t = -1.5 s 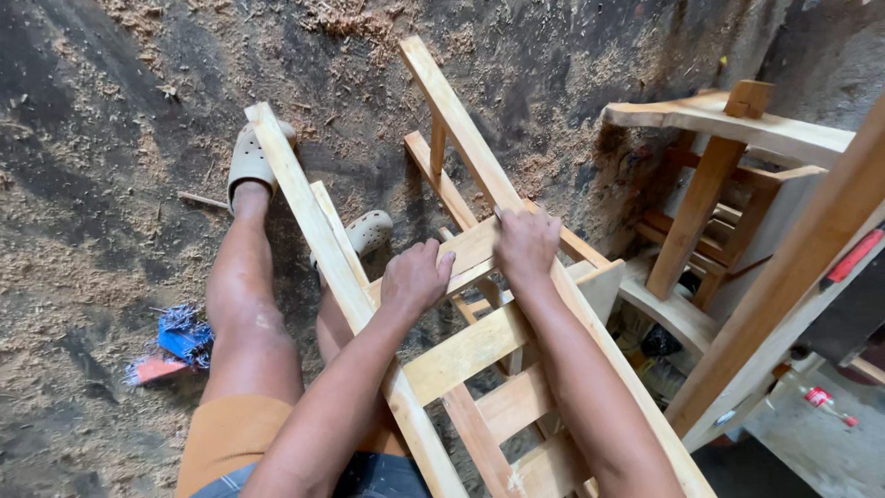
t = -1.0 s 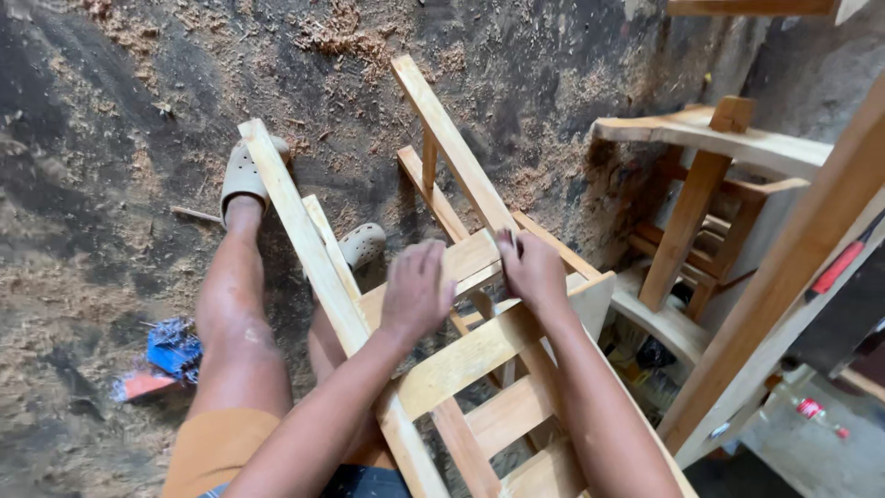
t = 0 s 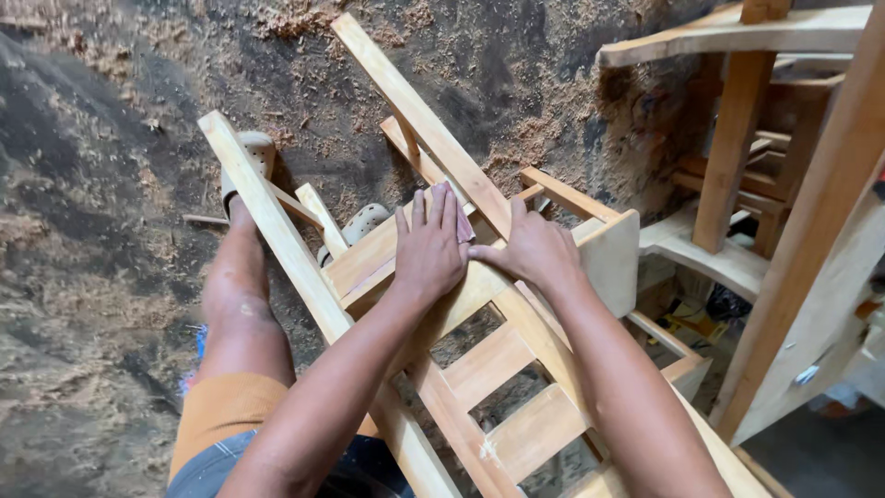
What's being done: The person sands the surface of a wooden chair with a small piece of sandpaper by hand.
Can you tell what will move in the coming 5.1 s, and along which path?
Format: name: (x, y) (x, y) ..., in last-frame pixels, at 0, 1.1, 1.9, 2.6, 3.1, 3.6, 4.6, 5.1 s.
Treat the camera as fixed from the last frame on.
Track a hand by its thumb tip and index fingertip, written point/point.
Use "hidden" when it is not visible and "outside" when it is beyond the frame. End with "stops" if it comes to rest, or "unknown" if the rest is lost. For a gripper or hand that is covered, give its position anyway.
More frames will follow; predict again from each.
light wooden chair: (445, 307) (450, 288) (450, 292) (446, 285) (445, 289) (444, 275) (443, 284) (441, 284)
small pinkish piece of sandpaper: (460, 221) (455, 185) (463, 199) (462, 190) (465, 193) (461, 176) (455, 184) (455, 180)
left hand: (470, 240)/(446, 190) (463, 190)/(436, 159) (475, 202)/(444, 174) (474, 196)/(446, 168) (475, 196)/(441, 165) (470, 192)/(441, 158) (460, 188)/(436, 154) (467, 196)/(441, 164)
right hand: (472, 250)/(521, 214) (497, 201)/(514, 204) (495, 201)/(512, 204) (497, 196)/(514, 199) (492, 196)/(510, 199) (495, 193)/(512, 193) (495, 197)/(511, 200) (495, 197)/(514, 200)

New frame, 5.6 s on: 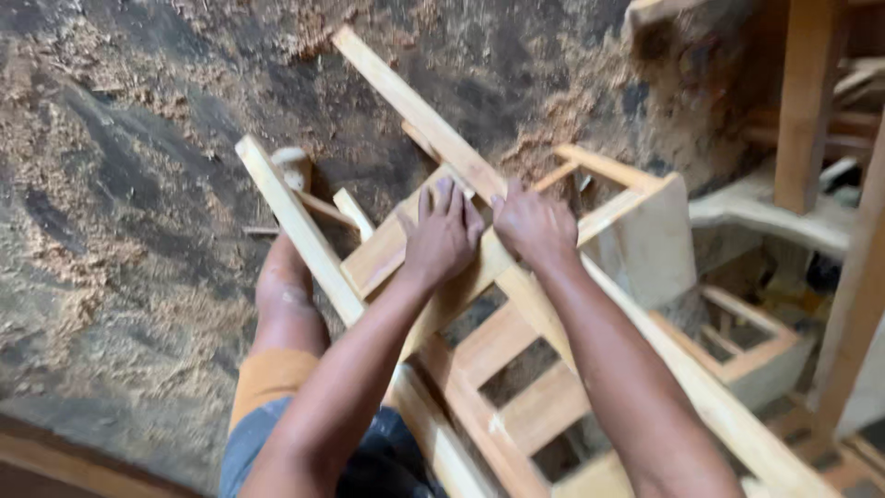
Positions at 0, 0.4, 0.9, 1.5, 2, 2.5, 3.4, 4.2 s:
light wooden chair: (451, 290) (446, 289) (449, 293) (450, 290) (455, 289) (457, 284) (455, 278) (457, 273)
small pinkish piece of sandpaper: (448, 191) (446, 198) (460, 207) (441, 193) (466, 204) (470, 206) (459, 189) (471, 200)
left hand: (468, 205)/(447, 173) (458, 235)/(453, 195) (476, 216)/(459, 195) (438, 178)/(427, 184) (443, 171)/(435, 184) (444, 176)/(442, 187) (438, 164)/(434, 174) (446, 172)/(442, 177)

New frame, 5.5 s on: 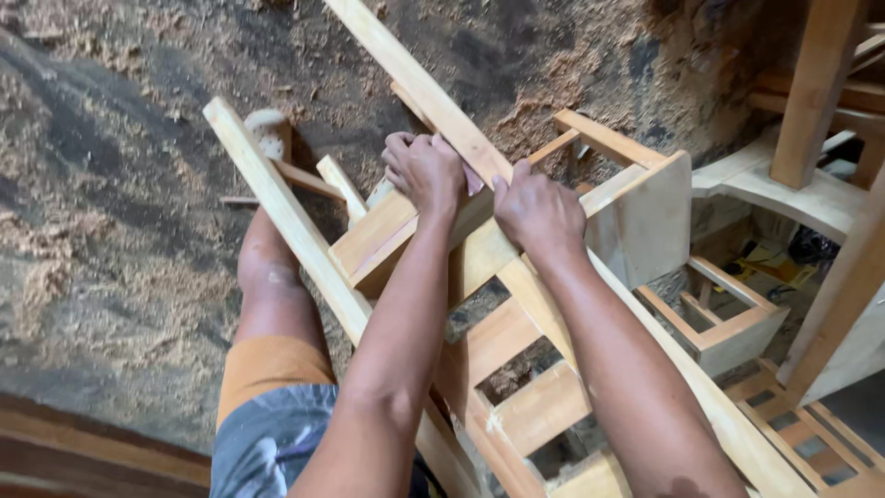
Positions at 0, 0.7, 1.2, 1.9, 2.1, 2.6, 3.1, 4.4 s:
light wooden chair: (459, 268) (461, 273) (464, 262) (462, 260) (462, 255) (459, 267) (458, 267) (448, 285)
small pinkish piece of sandpaper: (467, 176) (477, 185) (461, 156) (476, 171) (475, 165) (444, 150) (449, 179) (430, 162)
left hand: (439, 141)/(435, 150) (442, 141)/(440, 150) (438, 129)/(435, 139) (447, 139)/(442, 147) (445, 131)/(439, 136) (412, 112)/(417, 133) (434, 146)/(433, 159) (401, 123)/(404, 137)

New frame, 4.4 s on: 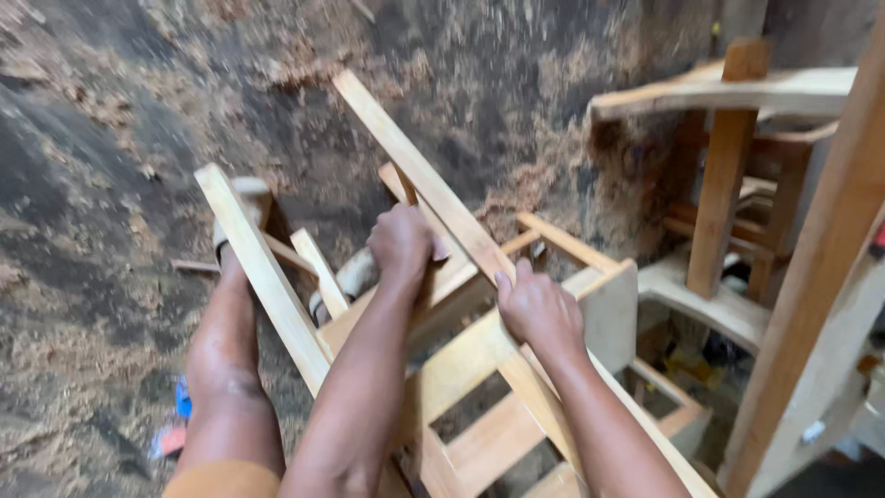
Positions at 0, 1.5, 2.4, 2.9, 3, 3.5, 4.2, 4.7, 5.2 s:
light wooden chair: (454, 368) (439, 380) (492, 350) stops
small pinkish piece of sandpaper: (436, 246) (456, 245) (346, 318) (344, 326) (344, 328) hidden hidden hidden hidden
left hand: (414, 209)/(413, 221) (307, 295)/(273, 285) (311, 290)/(314, 281) stops
right hand: (499, 269)/(521, 275) (463, 288)/(453, 244) (351, 330)/(354, 325) (350, 344)/(346, 320) (354, 350)/(346, 320) (357, 356)/(343, 322) (345, 327)/(332, 297) (353, 337)/(336, 303) (360, 345)/(342, 311)

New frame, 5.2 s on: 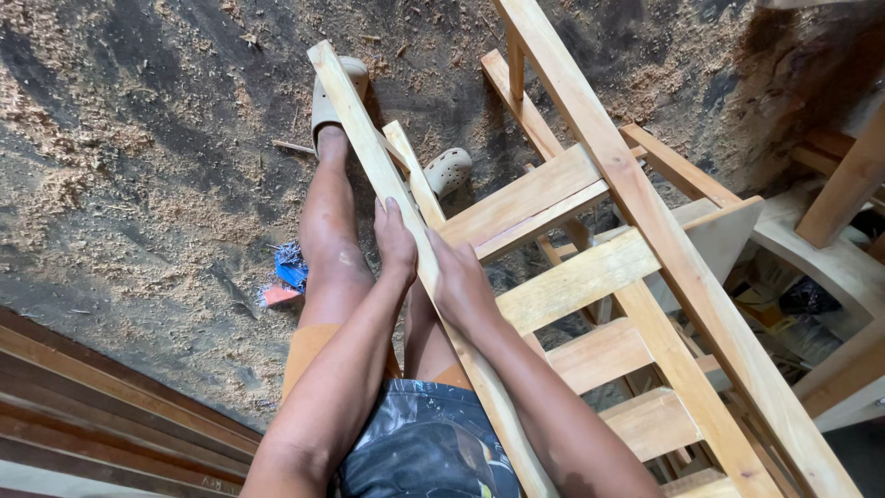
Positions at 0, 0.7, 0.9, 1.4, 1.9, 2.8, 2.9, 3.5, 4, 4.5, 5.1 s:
light wooden chair: (573, 282) (574, 281) (573, 281) (569, 278) (564, 280) (579, 263) (583, 274) (583, 270) (585, 261) (581, 258) (578, 264)
left hand: (389, 200)/(396, 189) (388, 197)/(396, 184) (389, 193)/(396, 180) (386, 196)/(395, 185) (384, 190)/(392, 180) (402, 184)/(396, 177) (404, 186)/(399, 179) (400, 186)/(402, 180) (398, 183)/(400, 174) stops
right hand: (446, 265)/(430, 228) (437, 246)/(423, 212) (449, 270)/(436, 236) (447, 274)/(433, 238) (447, 233)/(437, 215) (437, 321)/(445, 236) (432, 307)/(441, 223) (437, 323)/(443, 239) (433, 319)/(441, 233) (427, 302)/(438, 220) (445, 231)/(432, 203)

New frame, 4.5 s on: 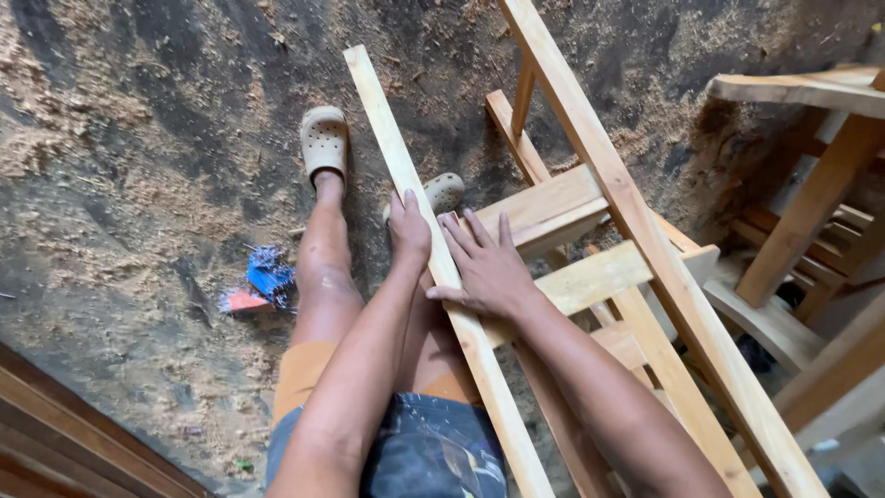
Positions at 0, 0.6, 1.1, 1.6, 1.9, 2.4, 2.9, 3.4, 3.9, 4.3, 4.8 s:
light wooden chair: (568, 288) (566, 292) (569, 294) (555, 272) (552, 257) (560, 234) (592, 221) (552, 252) (557, 289) (563, 284) (556, 251)
small pinkish piece of sandpaper: (448, 220) (447, 225) (466, 247) (443, 213) (436, 200) (451, 211) (454, 220) (458, 229) (461, 238) (445, 235) (435, 201)
left hand: (410, 195)/(401, 190) (409, 195)/(409, 186) (408, 193)/(409, 184) (406, 178)/(403, 173) (411, 171)/(388, 163) (417, 158)/(387, 149) (433, 145)/(394, 135) (415, 178)/(387, 160) (418, 197)/(387, 186) (419, 197)/(390, 183) (416, 176)/(382, 162)
right hand: (434, 308)/(452, 233) (454, 244)/(442, 219) (475, 244)/(481, 247) (447, 221)/(456, 242) (436, 198)/(445, 215) (450, 203)/(462, 218) (396, 155)/(410, 168) (438, 193)/(446, 202) (458, 233)/(474, 241) (444, 232)/(459, 248) (429, 199)/(444, 213)

